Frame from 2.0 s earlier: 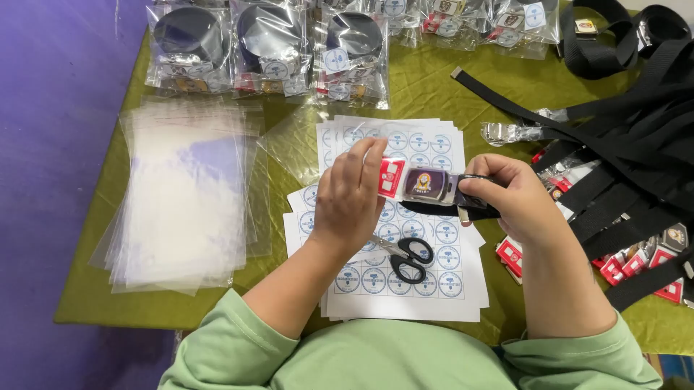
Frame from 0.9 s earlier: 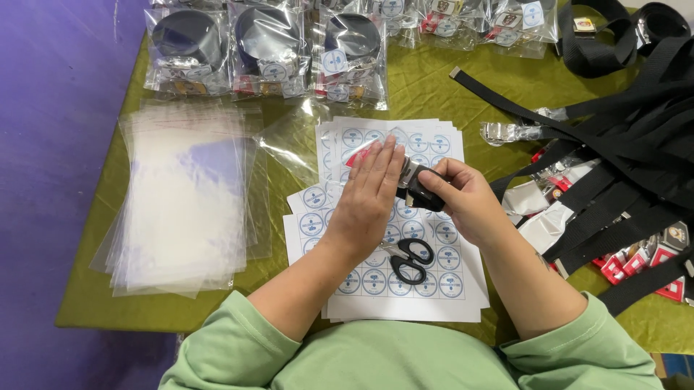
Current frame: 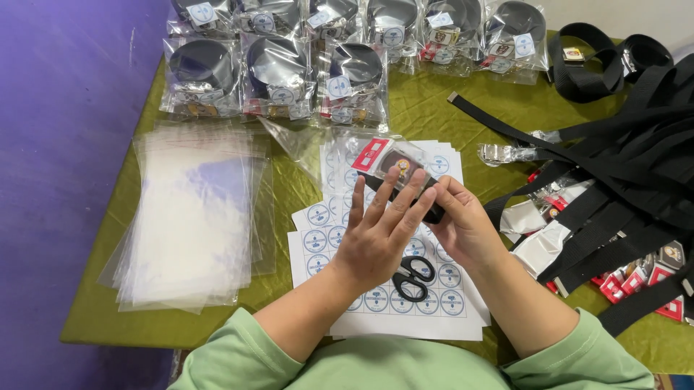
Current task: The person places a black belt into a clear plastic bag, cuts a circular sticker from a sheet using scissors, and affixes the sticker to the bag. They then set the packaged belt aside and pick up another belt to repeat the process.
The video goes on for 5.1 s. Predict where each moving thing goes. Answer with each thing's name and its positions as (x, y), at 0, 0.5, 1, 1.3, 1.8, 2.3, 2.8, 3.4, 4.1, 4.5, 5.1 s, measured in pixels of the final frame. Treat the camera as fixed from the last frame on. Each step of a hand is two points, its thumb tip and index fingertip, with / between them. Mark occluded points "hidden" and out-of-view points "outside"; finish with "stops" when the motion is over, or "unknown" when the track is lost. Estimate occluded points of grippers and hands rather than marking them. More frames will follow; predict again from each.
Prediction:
black belt with metal buckle and red tag: (399, 179) (408, 178) (460, 153) (447, 158) (433, 164) (406, 177) (405, 178) (394, 185) (389, 187) (395, 178) (382, 178)
clear plastic bag: (347, 160) (348, 166) (435, 138) (414, 144) (379, 141) (346, 161) (344, 154) (367, 169) (375, 180) (398, 180) (391, 186)
left hand: (406, 216)/(435, 190) (433, 258)/(433, 207) (341, 177)/(334, 178) (367, 180)/(399, 197) (337, 173)/(356, 173) (335, 167)/(330, 159) (346, 176)/(335, 154) (367, 184)/(380, 165) (377, 192)/(382, 158) (378, 201)/(402, 178) (361, 183)/(373, 152)
right hand: (438, 186)/(438, 201) (444, 181)/(447, 197) (501, 157)/(493, 173) (490, 171)/(484, 183) (474, 176)/(472, 188) (443, 188)/(454, 201) (427, 208)/(449, 212) (410, 223)/(425, 222) (397, 223)/(411, 217) (415, 213)/(418, 201) (400, 218)/(405, 197)

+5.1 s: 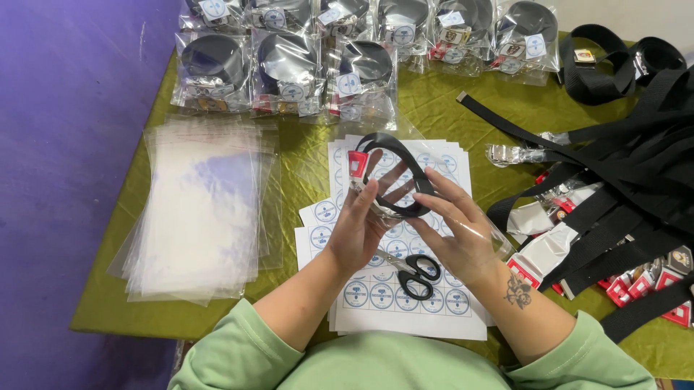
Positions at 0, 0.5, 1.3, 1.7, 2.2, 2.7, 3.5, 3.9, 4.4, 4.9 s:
black belt with metal buckle and red tag: (393, 177) (403, 174) (394, 179) (403, 186) (400, 181) (394, 175) (397, 181) (393, 178) (387, 175) (409, 183)
clear plastic bag: (401, 184) (412, 183) (409, 190) (419, 192) (413, 193) (412, 191) (413, 194) (408, 194) (407, 187) (429, 201)
left hand: (372, 181)/(384, 150) (410, 209)/(411, 166) (360, 176)/(377, 150) (389, 196)/(393, 171) (381, 188)/(387, 160) (387, 192)/(384, 156) (386, 191)/(385, 156) (391, 194)/(389, 158) (364, 174)/(372, 152) (408, 205)/(404, 172)
right hand: (409, 216)/(416, 195) (417, 211)/(424, 195) (399, 227)/(418, 188) (399, 225)/(409, 195) (409, 225)/(415, 213) (413, 216)/(434, 206) (403, 227)/(416, 212) (402, 224)/(392, 208) (400, 224)/(414, 177) (400, 226)/(418, 178)

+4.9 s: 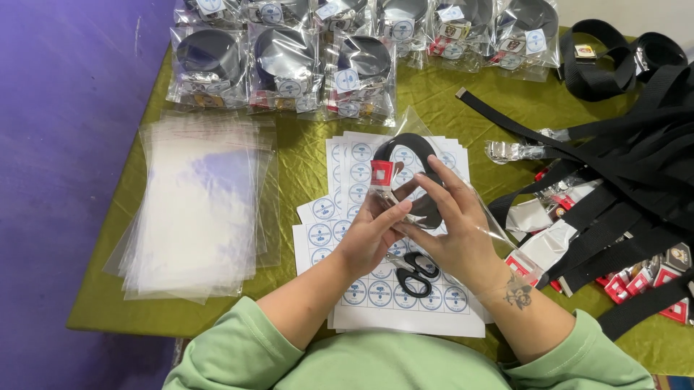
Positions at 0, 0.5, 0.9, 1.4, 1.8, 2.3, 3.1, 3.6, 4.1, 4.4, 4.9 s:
black belt with metal buckle and red tag: (408, 179) (394, 164) (401, 165) (392, 163) (392, 165) (357, 150) (394, 151) stops
clear plastic bag: (428, 197) (417, 188) (424, 189) (417, 182) (420, 187) (389, 162) (423, 148) (434, 144) stops
black-handled scissors: (403, 266) (403, 266) (403, 266) (403, 266) (403, 266) (403, 266) (403, 266) (405, 260) (437, 220) (448, 207) (447, 205)
partly cut sticker sheet: (361, 245) (361, 245) (361, 245) (361, 245) (361, 245) (361, 245) (361, 245) (365, 238) (379, 243) (384, 253) (381, 260)
left hand: (407, 202)/(404, 168) (391, 190)/(388, 156) (365, 179)/(395, 160) (363, 173)/(390, 157) (367, 176)/(390, 164) (337, 159)/(352, 147) (359, 153)/(338, 118) (334, 208)/(324, 191) (390, 217)/(395, 206) (425, 234)/(429, 234) unknown
right hand: (399, 222)/(417, 174) (418, 209)/(437, 166) (417, 211)/(415, 193) (419, 207)/(433, 167) (425, 200)/(426, 187) (478, 172)/(465, 166) (511, 139)/(515, 130) (427, 280)/(432, 269) (457, 239)/(461, 222) (465, 222)/(468, 208) (464, 220)/(468, 212)

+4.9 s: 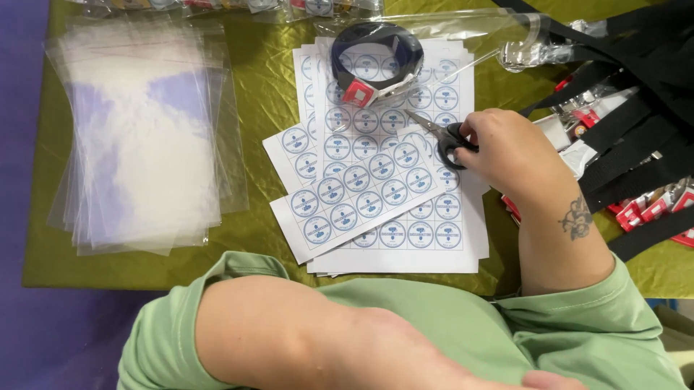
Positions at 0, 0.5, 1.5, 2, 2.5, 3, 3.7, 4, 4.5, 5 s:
black-handled scissors: (442, 134) (459, 135) (437, 128) (440, 111) (453, 113) (466, 88) (461, 96) (454, 111) (446, 110) (396, 153)
small blue-and-white logo sticker: hidden hidden (377, 180) (386, 207) hidden hidden (401, 134) (395, 136) (381, 100) (352, 98)
partly cut sticker sheet: (361, 196) (361, 196) (361, 196) (379, 192) (366, 188) stops
right hand: (462, 152)/(468, 141) (474, 152)/(488, 152) (446, 152)/(448, 131) (437, 141)/(445, 121) (424, 137)/(441, 115) (428, 117)/(444, 105) (418, 125)/(437, 110) (415, 133)/(435, 115) (410, 131)/(425, 119) (398, 188)/(369, 171)

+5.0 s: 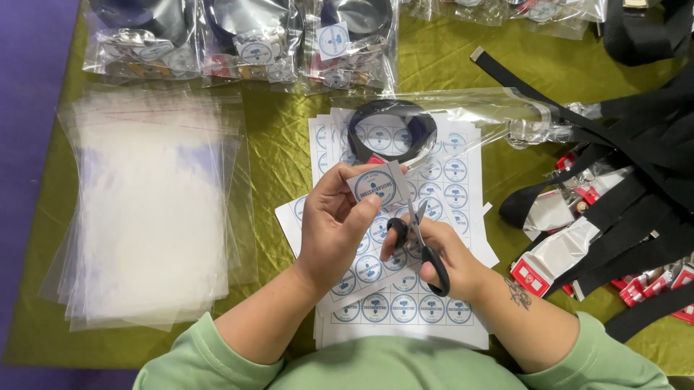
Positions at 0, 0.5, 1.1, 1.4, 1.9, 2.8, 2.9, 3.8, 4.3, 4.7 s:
black-handled scissors: (419, 238) (412, 236) (411, 235) (411, 236) (408, 233) (401, 228) (401, 225) (399, 223) (400, 222) (405, 226)
small blue-and-white logo sticker: (378, 188) (382, 195) (385, 200) (385, 200) (383, 200) (375, 196) (374, 195) (372, 197) (375, 199) (380, 203)
left hand: (379, 194)/(379, 186) (384, 204)/(384, 197) (388, 213)/(386, 207) (389, 212)/(386, 206) (387, 213)/(385, 210) (386, 191)/(382, 195) (387, 190)/(382, 194) (386, 191)/(383, 191) (388, 192)/(384, 192) (395, 198)/(390, 197)
right hand: (423, 279)/(385, 242) (405, 281)/(384, 240) (404, 278)/(386, 241) (404, 276)/(386, 240) (403, 274)/(387, 244) (392, 260)/(389, 246) (390, 259)/(389, 247) (385, 252)/(390, 247) stops

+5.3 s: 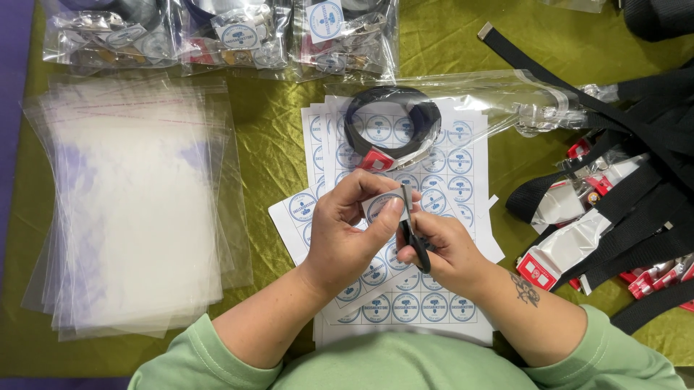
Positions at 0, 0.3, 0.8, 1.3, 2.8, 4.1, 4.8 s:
black belt with metal buckle and red tag: (393, 127) (393, 127) (393, 127) (393, 127) (394, 130) (400, 133) (399, 140)
clear plastic bag: (453, 114) (453, 114) (453, 114) (453, 114) (448, 119) (443, 143) (447, 157)
black-handled scissors: (410, 223) (419, 222) (434, 233) (423, 238) stops
small blue-and-white logo sticker: (384, 207) (368, 193) (417, 229) (437, 224) (652, 136) (473, 172) (426, 175)
left hand: (401, 202)/(397, 200) (380, 187)/(379, 191) (427, 231)/(420, 224) (425, 218)/(428, 226) (397, 197)/(384, 154) (362, 183)/(370, 139) (383, 191)/(378, 146)
right hand: (393, 249)/(398, 247) (399, 243)/(404, 238) (444, 244)/(441, 223) (454, 219)/(445, 224) (637, 134)/(638, 135) (487, 179)/(465, 172) (437, 172)/(426, 177)

